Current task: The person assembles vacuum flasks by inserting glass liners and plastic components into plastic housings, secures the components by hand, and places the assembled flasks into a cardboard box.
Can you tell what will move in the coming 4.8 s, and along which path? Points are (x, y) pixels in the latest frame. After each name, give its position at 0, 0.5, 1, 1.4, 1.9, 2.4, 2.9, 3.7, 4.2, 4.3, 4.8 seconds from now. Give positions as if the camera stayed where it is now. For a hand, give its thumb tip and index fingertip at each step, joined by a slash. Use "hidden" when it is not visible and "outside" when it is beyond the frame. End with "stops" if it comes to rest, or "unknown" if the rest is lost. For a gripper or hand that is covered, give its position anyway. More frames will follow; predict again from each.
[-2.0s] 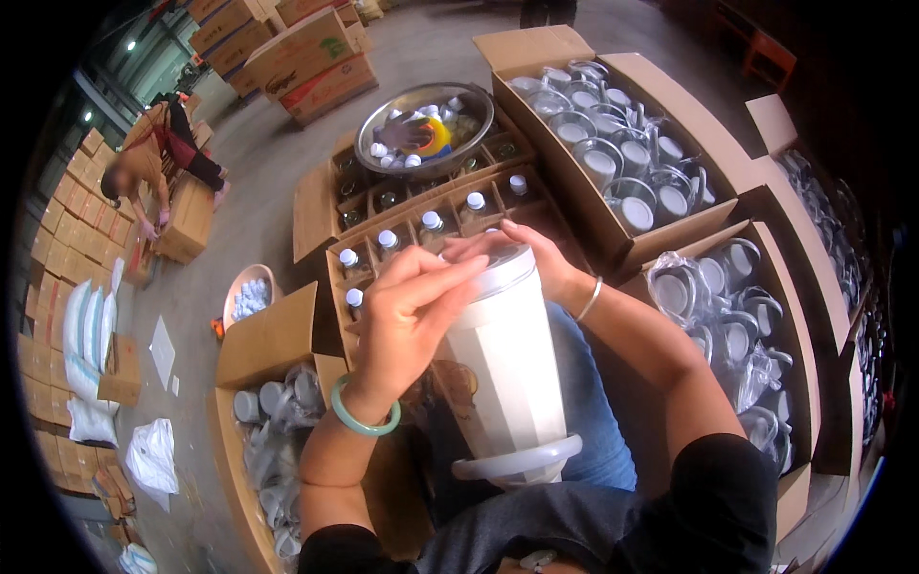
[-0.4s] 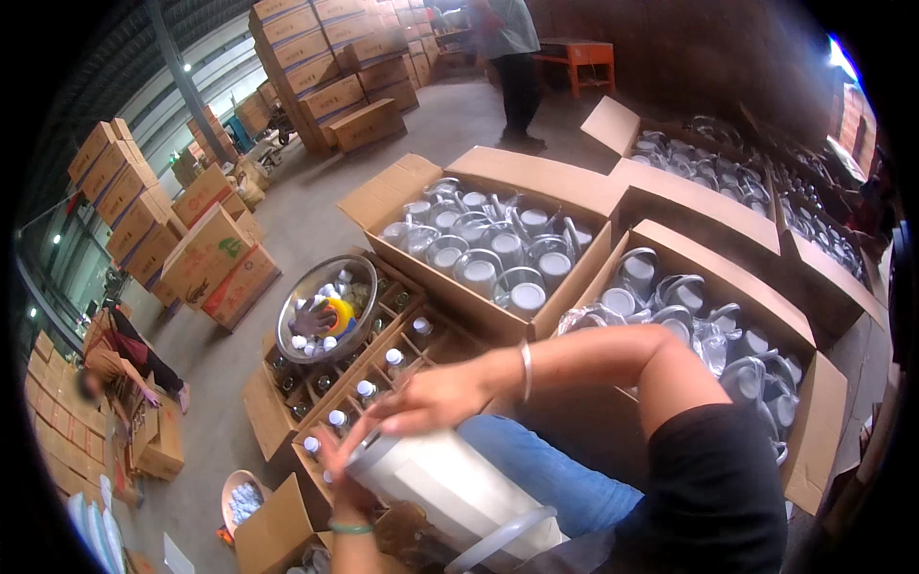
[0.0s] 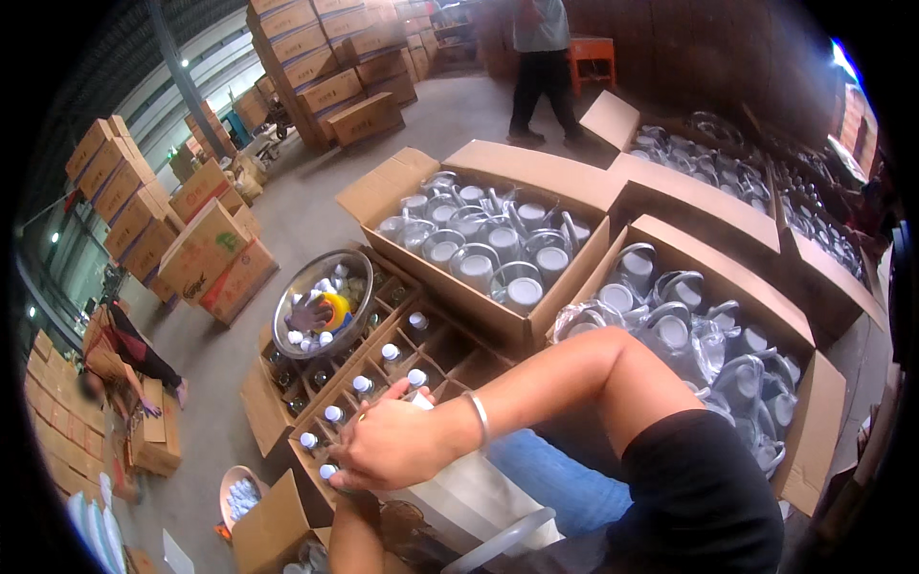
white flask with bear print: (467, 509) (455, 487) (473, 539) (496, 548) (500, 542) (494, 541) (493, 499) (459, 478) (459, 478) (459, 478) (467, 462)
gray base cap of white flask: (375, 437) (389, 429) (385, 516) (409, 526) (427, 502) (440, 491) (441, 428) (406, 418) (406, 418) (406, 418) hidden
clear plastic bag: hidden hidden hidden hidden hidden hidden hidden (393, 511) (335, 369) (356, 366) (439, 391)
left hand: (329, 409)/(387, 398) (362, 431)/(392, 414) (340, 477)/(372, 443) (350, 510)/(379, 461) (378, 485)/(413, 427) (378, 477)/(413, 432) (395, 419)/(417, 409) (384, 494)/(381, 491) (326, 392)/(323, 392) (355, 413)/(356, 411) (504, 541)/(456, 514)
right hand: (354, 473)/(372, 450) (386, 432)/(389, 423) (407, 513)/(373, 521) (401, 537)/(393, 478) (441, 494)/(433, 457) (426, 500)/(446, 441) (418, 428)/(453, 416) (377, 385)/(404, 370) (384, 308)/(371, 307) (416, 343)/(401, 338) (548, 465)/(535, 458)

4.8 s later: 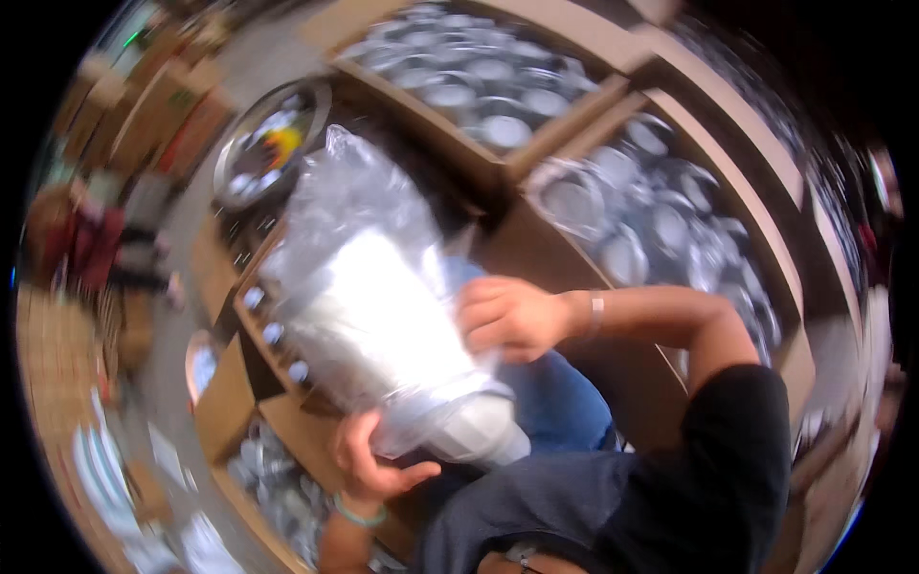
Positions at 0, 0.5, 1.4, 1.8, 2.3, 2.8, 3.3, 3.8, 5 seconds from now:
white flask with bear print: (395, 344) (398, 378) (459, 340) (378, 314) (331, 291) (615, 68) (692, 175) hidden hidden
clear plastic bag: (362, 251) (367, 278) (425, 324) (334, 340) (284, 296) (572, 24) (695, 159) hidden hidden
light blue flask: hidden (695, 191) (695, 191) (695, 191) (695, 192) (786, 206) (791, 260) (836, 251) (305, 458)
clear plastic bag: hidden (697, 190) (697, 190) (687, 191) (676, 193) (796, 203) (798, 270) (832, 225) (421, 338)
left hand: (434, 451)/(379, 413) (403, 474)/(391, 431) (431, 477)/(329, 428) (277, 393)/(269, 373) (190, 332)/(184, 302) unknown
right hand: (494, 358)/(479, 347) (389, 366)/(389, 351) (378, 405)/(371, 347) (638, 155)/(646, 126) (678, 175)/(676, 169) (856, 175)/(856, 173) (866, 279)/(864, 278) unknown

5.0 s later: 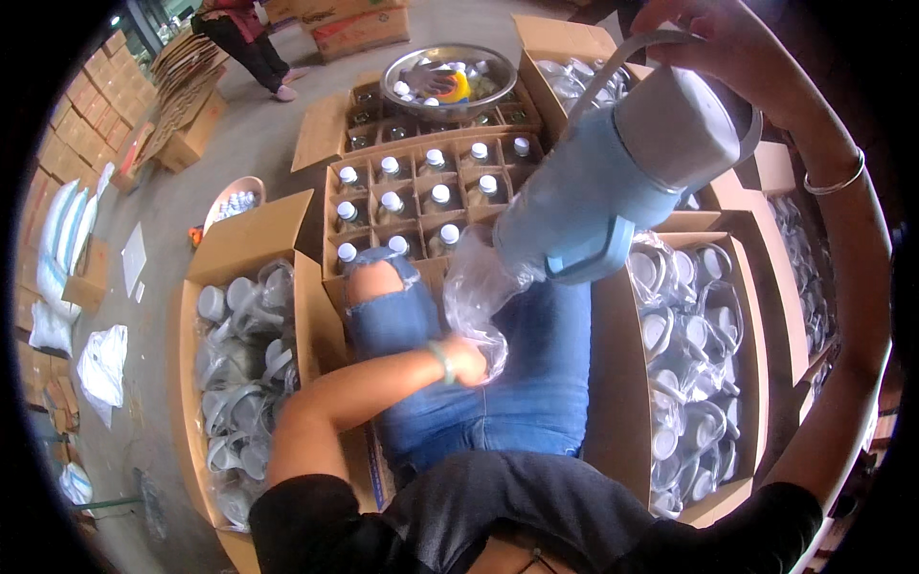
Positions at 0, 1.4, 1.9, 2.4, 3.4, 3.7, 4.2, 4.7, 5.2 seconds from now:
light blue flask: (603, 187) (572, 192) (482, 275) (468, 274) (501, 259) (501, 262) (488, 278) stops
clear plastic bag: (478, 294) (478, 334) hidden hidden hidden hidden hidden hidden hidden
gray base cap of blue flask: hidden hidden (471, 123) (451, 173) (473, 170) (476, 157) (401, 178) (363, 210) (363, 210)
silver glass liner: (521, 151) (521, 151) (521, 151) (521, 151) (521, 151) (521, 151) (521, 151) (517, 154) (508, 166)
left hand: (488, 378)/(465, 375) (454, 241)/(439, 235) (427, 137)/(469, 149) (417, 165)/(444, 182) (403, 258)/(442, 171) (419, 256)/(481, 184) (368, 169)/(373, 163) (311, 225)/(290, 217) (287, 259)/(276, 246)
right hand: (660, 61)/(646, 35) (600, 59)/(588, 44) (482, 259)/(470, 238) (486, 194)/(475, 156) (499, 162)/(476, 144) (520, 134)/(474, 135) (480, 160)/(468, 183) (517, 164)/(520, 135) (511, 177)/(507, 148)

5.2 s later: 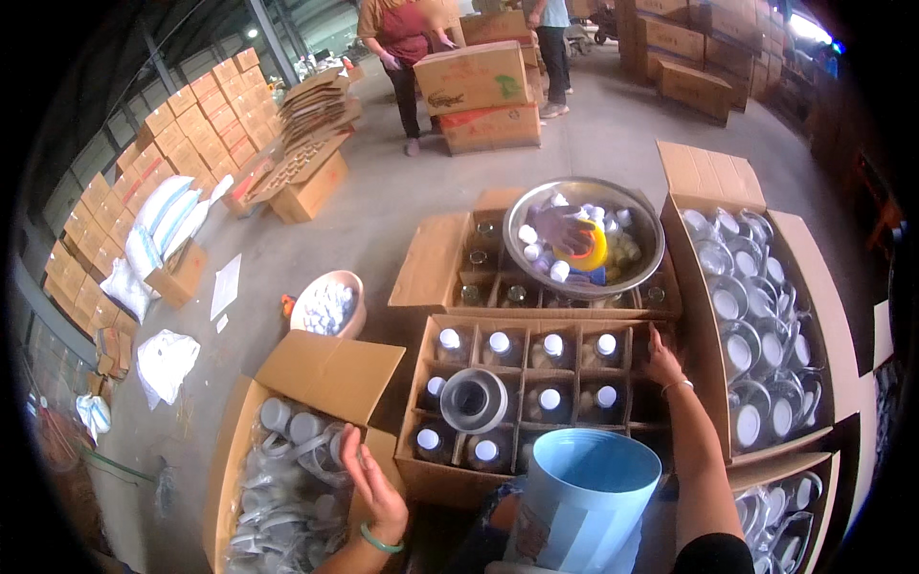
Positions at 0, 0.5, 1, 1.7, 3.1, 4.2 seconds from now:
light blue flask: (577, 509) (577, 509) (577, 509) (532, 525) outside outside
gray base cap of blue flask: (472, 400) (472, 400) (472, 400) hidden (566, 343) (542, 344)
silver glass liner: (649, 353) (665, 343) (640, 365) hidden hidden hidden
left hand: (364, 460)/(357, 433) (474, 419)/(480, 399) (603, 400)/(649, 344) (588, 414)/(602, 397) (508, 450)/(554, 363) (509, 534)/(530, 426)
right hand: (649, 366)/(652, 327) (671, 345)/(693, 289) (775, 452)/(811, 254) (576, 497)/(569, 447) (706, 508)/(677, 449) outside/(632, 548)

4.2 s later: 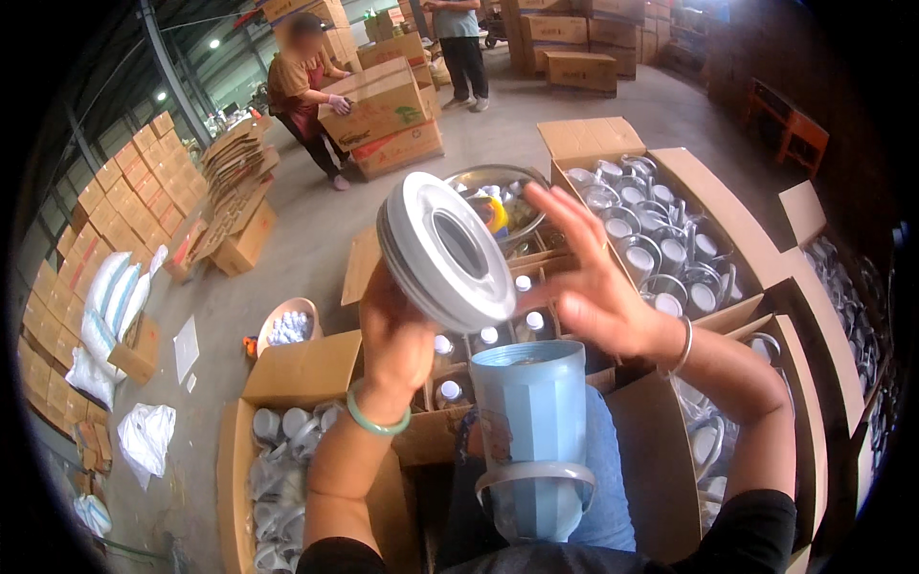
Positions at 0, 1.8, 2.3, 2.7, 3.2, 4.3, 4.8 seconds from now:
light blue flask: (531, 435) (539, 422) (525, 442) (509, 405) (519, 452) (542, 463) (544, 570)
gray base cap of blue flask: (449, 251) (533, 349) (544, 346) (534, 334) (528, 342) (543, 377) (553, 481)
left hand: (439, 284)/(433, 235) (475, 345)/(510, 346) (482, 353)/(510, 350) (496, 325)/(523, 313) (470, 308)/(518, 307) (517, 358)/(549, 356) (525, 452)/(576, 404)
right hand: (558, 314)/(526, 300) (591, 334)/(552, 335) (581, 312)/(555, 322) (566, 362)/(530, 315) (553, 344)/(528, 317) (530, 383)/(534, 352) (583, 511)/(539, 491)

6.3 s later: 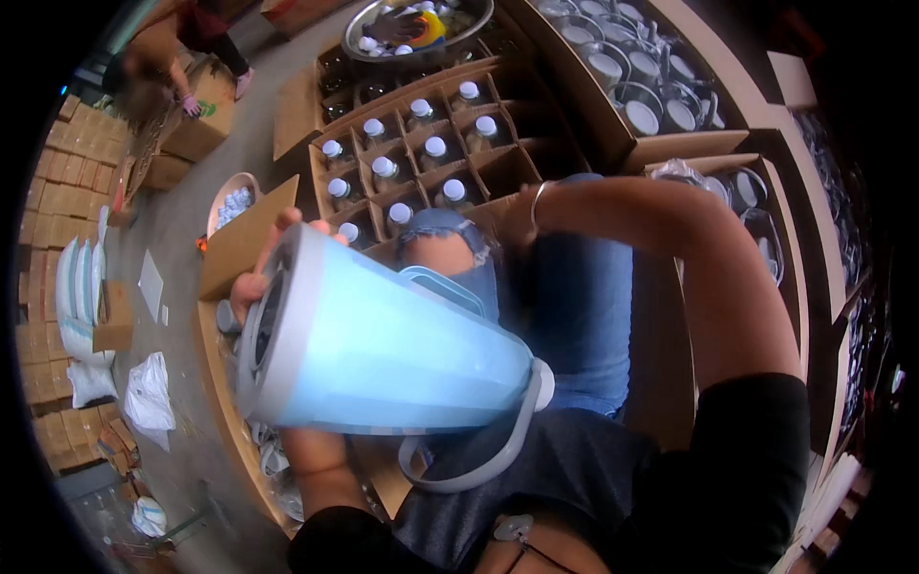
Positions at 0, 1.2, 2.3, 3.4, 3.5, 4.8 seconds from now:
light blue flask: (402, 344) (488, 245) (468, 246) (187, 290) (172, 376) hidden
clear plastic bag: hidden (466, 78) (434, 176) (187, 256) (160, 343) hidden
gray base cap of blue flask: (276, 323) (464, 130) (411, 108) hidden hidden hidden
left hand: (253, 297)/(289, 213) (426, 68)/(373, 27) (492, 429)/(493, 413) unknown
right hand: (515, 250)/(508, 232) (463, 24)/(472, 29) (551, 295)/(554, 288) unknown

